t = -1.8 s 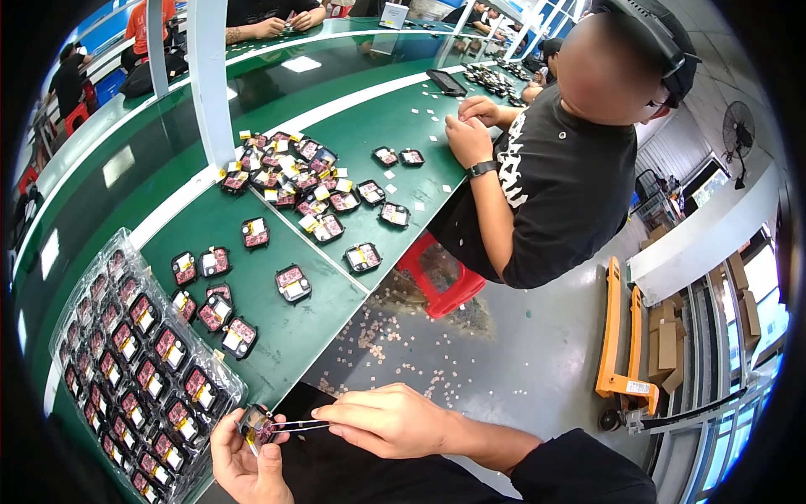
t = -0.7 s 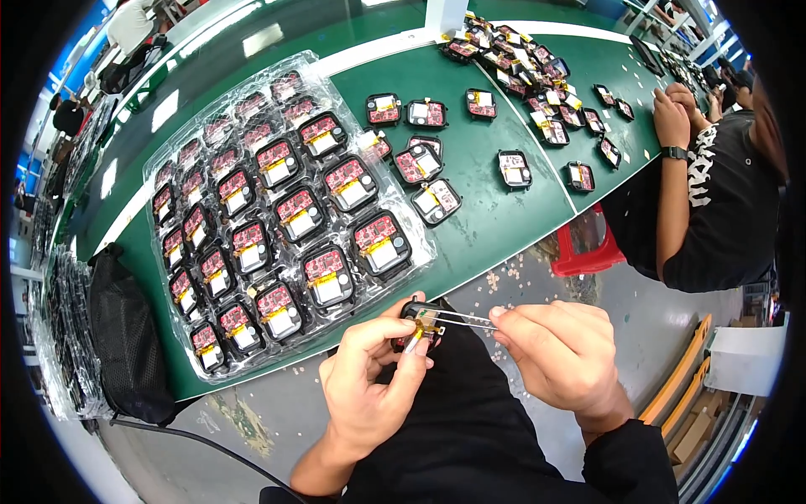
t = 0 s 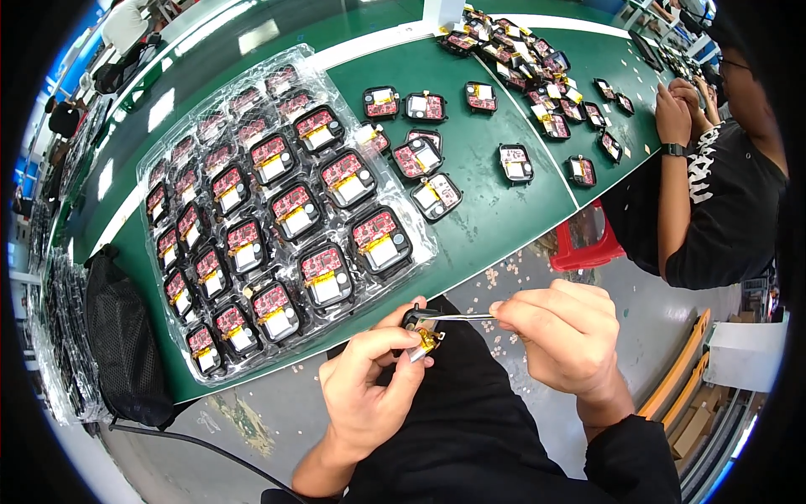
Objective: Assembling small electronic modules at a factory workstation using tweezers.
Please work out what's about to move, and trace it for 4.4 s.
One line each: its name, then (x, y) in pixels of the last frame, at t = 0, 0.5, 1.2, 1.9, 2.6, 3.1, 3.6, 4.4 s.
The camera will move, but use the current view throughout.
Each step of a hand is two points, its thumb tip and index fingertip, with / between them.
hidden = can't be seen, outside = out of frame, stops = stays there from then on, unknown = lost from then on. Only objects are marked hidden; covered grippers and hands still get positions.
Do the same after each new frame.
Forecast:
metal tweezers: (463, 316) (463, 321) (461, 321) (461, 327) (452, 338) (448, 341) (445, 344) (442, 341)
black module with red circuit board: (421, 329) (414, 328) (412, 334) (409, 335) (411, 343) (405, 348) stops
left hand: (414, 347)/(402, 334) (411, 343)/(402, 334) (411, 347)/(399, 340) (410, 350)/(396, 341) (395, 351)/(390, 355) (389, 352)/(401, 350) (391, 359)/(410, 372) (398, 352)/(408, 367)
right hand: (515, 323)/(502, 303) (509, 336)/(503, 313) (512, 325)/(499, 309) (510, 331)/(501, 316) (503, 347)/(495, 327) unknown

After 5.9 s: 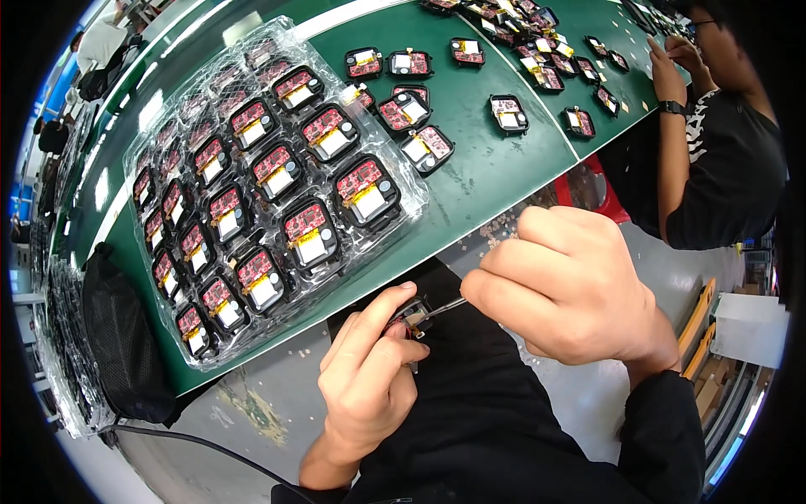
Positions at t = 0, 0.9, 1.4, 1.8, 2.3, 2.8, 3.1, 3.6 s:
metal tweezers: (448, 306) (507, 280) (447, 359) (442, 343) (452, 319) (447, 326) (449, 289) (442, 310)
left hand: (400, 327)/(412, 344) (379, 328)/(389, 323) (396, 331)/(390, 310) (401, 332)/(390, 308) (407, 330)/(392, 302) (411, 329)/(398, 298) (408, 327)/(392, 295) (408, 326)/(389, 292)
right hand: (509, 309)/(488, 284) (542, 283)/(557, 274) (443, 376)/(428, 321) (443, 345)/(433, 319) (444, 327)/(433, 308) (441, 318)/(424, 304) (425, 308)/(421, 288) (432, 315)/(423, 295)

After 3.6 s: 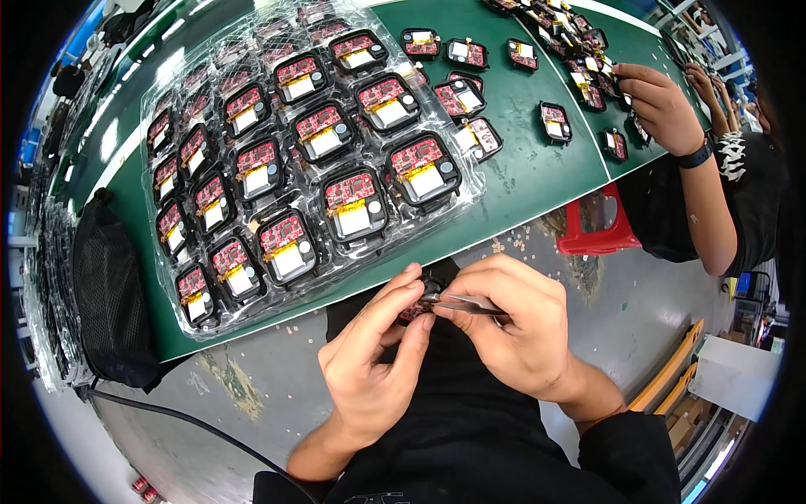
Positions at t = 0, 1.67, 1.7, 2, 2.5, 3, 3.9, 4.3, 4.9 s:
metal tweezers: (466, 305) (471, 279) (472, 279) (483, 311) (553, 155) (545, 76) (519, 23) (506, 39) (526, 290)
black module with red circuit board: (423, 301) (438, 290) (440, 291) (460, 309) (518, 171) (505, 150) stops
black module with red circuit board: hidden hidden hidden hidden hidden hidden hidden (515, 36) (515, 200)
left hand: (426, 318)/(414, 280) (431, 322)/(430, 293) (431, 324)/(432, 295) (440, 332)/(453, 310) (455, 359)/(443, 326) (465, 360)/(467, 329) (455, 357)/(455, 326) (461, 358)/(463, 327) (464, 369)/(457, 315)
right hand: (453, 309)/(450, 287) (443, 301)/(442, 277) (445, 302)/(442, 279) (460, 316)/(452, 293) (533, 182)/(549, 160) (544, 82)/(544, 69) (539, 42)/(538, 32) (524, 52)/(528, 44) (559, 228)/(554, 210)

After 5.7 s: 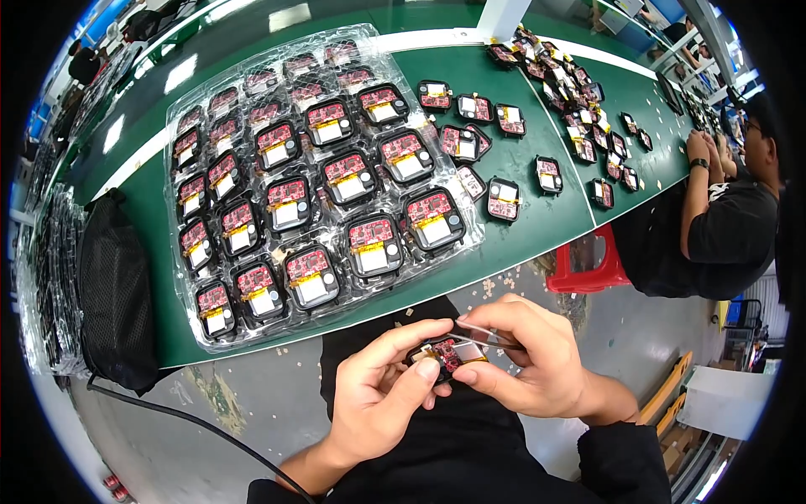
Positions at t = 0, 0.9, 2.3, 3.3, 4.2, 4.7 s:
metal tweezers: (485, 335) (446, 352) (441, 338) (430, 335) (482, 326) (502, 291)
black module with red circuit board: (441, 355) (426, 346) (403, 353) (403, 349) (396, 354) (402, 348)
small tan backing paper: hidden hidden (416, 344) (408, 345) (443, 347) (464, 294)
left hand: (430, 361)/(440, 317) (422, 356)/(428, 309) (409, 364)/(412, 320) (397, 362)/(409, 314) (397, 362)/(401, 314) (375, 363)/(387, 308)
right hand: (456, 377)/(466, 321) (472, 360)/(451, 331) (499, 349)/(480, 332) (489, 342)/(465, 323) (513, 326)/(503, 309) (539, 301)/(522, 285)

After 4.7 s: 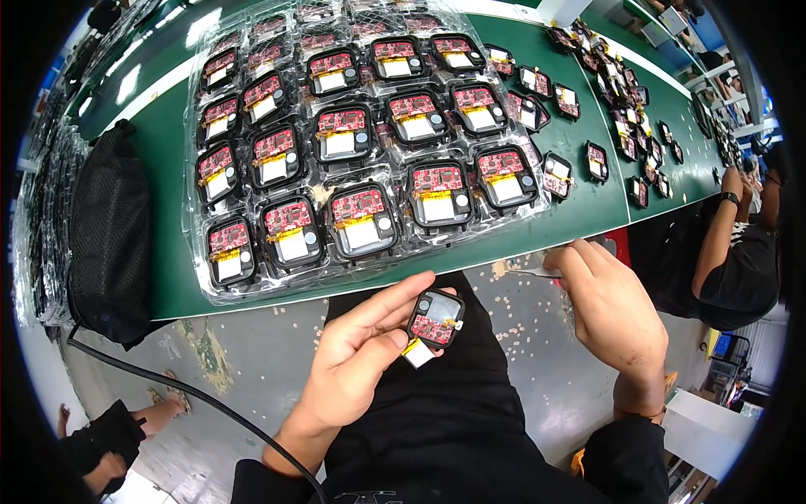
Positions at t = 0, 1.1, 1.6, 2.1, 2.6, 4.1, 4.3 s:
metal tweezers: (539, 271) (469, 332) (486, 341) (485, 328) (481, 319) (476, 325) (485, 324)
left hand: (405, 332)/(422, 273) (432, 336)/(425, 294) (432, 335)/(438, 294) (433, 329)/(434, 284) (426, 328)/(429, 284) (434, 337)/(413, 314) (437, 329)/(427, 308)
right hand: (574, 286)/(561, 268) (465, 340)/(470, 322) (462, 327)/(459, 313) (454, 324)/(453, 307) (453, 317)/(452, 307) (451, 340)/(456, 313) (457, 333)/(459, 308)

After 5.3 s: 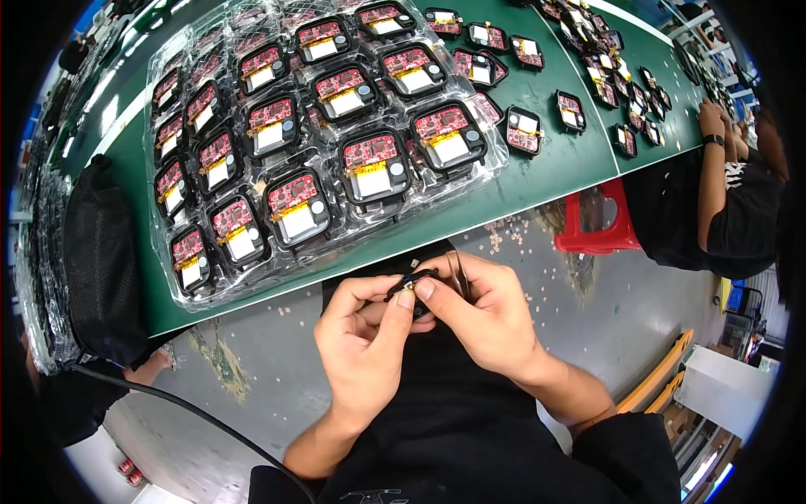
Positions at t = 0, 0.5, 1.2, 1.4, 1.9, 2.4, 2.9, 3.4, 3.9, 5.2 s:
metal tweezers: (460, 276) (447, 271) (457, 286) (471, 303) (576, 127) (551, 36) (635, 124) (487, 394) (469, 272) (431, 283)
black module with red circuit board: (413, 287) (407, 295) (407, 300) (414, 311) (533, 111) (526, 86) stops
black module with red circuit board: hidden hidden hidden hidden hidden hidden (595, 72) (408, 295) (410, 289) (392, 286)
left hand: (404, 294)/(400, 280) (394, 289)/(393, 270) (389, 296)/(391, 274) (396, 309)/(395, 287) (456, 344)/(433, 283) (461, 344)/(457, 302) (460, 347)/(462, 309) (352, 302)/(414, 258) (362, 289)/(411, 255) (393, 301)/(391, 251)
right hand: (422, 284)/(414, 282) (412, 282)/(404, 292) (417, 300)/(405, 289) (425, 319)/(415, 290) (550, 114)/(571, 80) (562, 53)/(571, 54) (609, 111)/(624, 88) (442, 343)/(441, 319) (452, 294)/(443, 233) (487, 307)/(465, 279)

